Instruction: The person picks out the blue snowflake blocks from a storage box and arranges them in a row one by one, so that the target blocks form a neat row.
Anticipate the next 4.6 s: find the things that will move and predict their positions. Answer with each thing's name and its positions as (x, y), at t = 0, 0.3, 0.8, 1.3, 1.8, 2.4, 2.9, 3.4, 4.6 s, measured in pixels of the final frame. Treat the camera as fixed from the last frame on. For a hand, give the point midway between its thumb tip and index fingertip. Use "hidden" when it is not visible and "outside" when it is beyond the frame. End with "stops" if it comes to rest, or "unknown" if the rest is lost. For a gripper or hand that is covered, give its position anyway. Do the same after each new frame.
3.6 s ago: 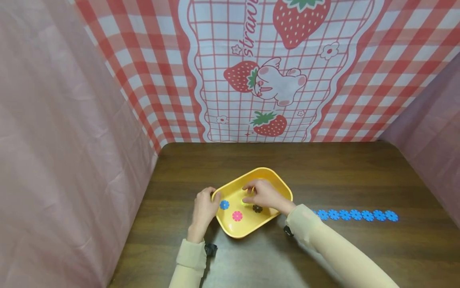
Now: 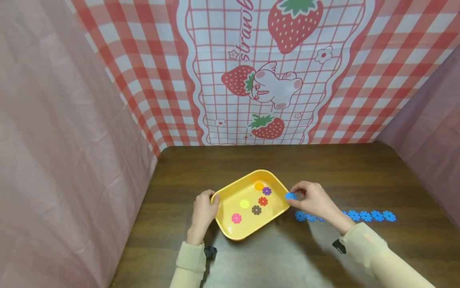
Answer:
blue snowflake block: (290, 196) (302, 193) (325, 193) (348, 196) (368, 200) (390, 205) (400, 210) (402, 214) (401, 215)
right hand: (292, 197) (304, 194) (327, 194) (350, 196) (368, 199) (391, 204) (403, 209) (404, 211) (404, 213)

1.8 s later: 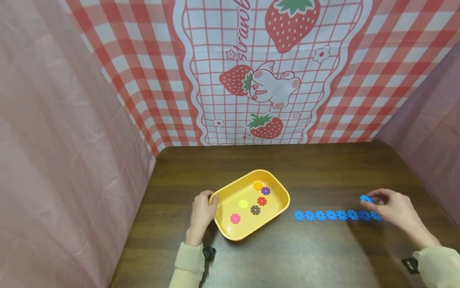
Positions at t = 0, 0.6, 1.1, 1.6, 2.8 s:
blue snowflake block: (367, 199) (388, 204) (399, 209) (401, 213) (400, 214)
right hand: (366, 199) (390, 203) (402, 208) (403, 210) (403, 212)

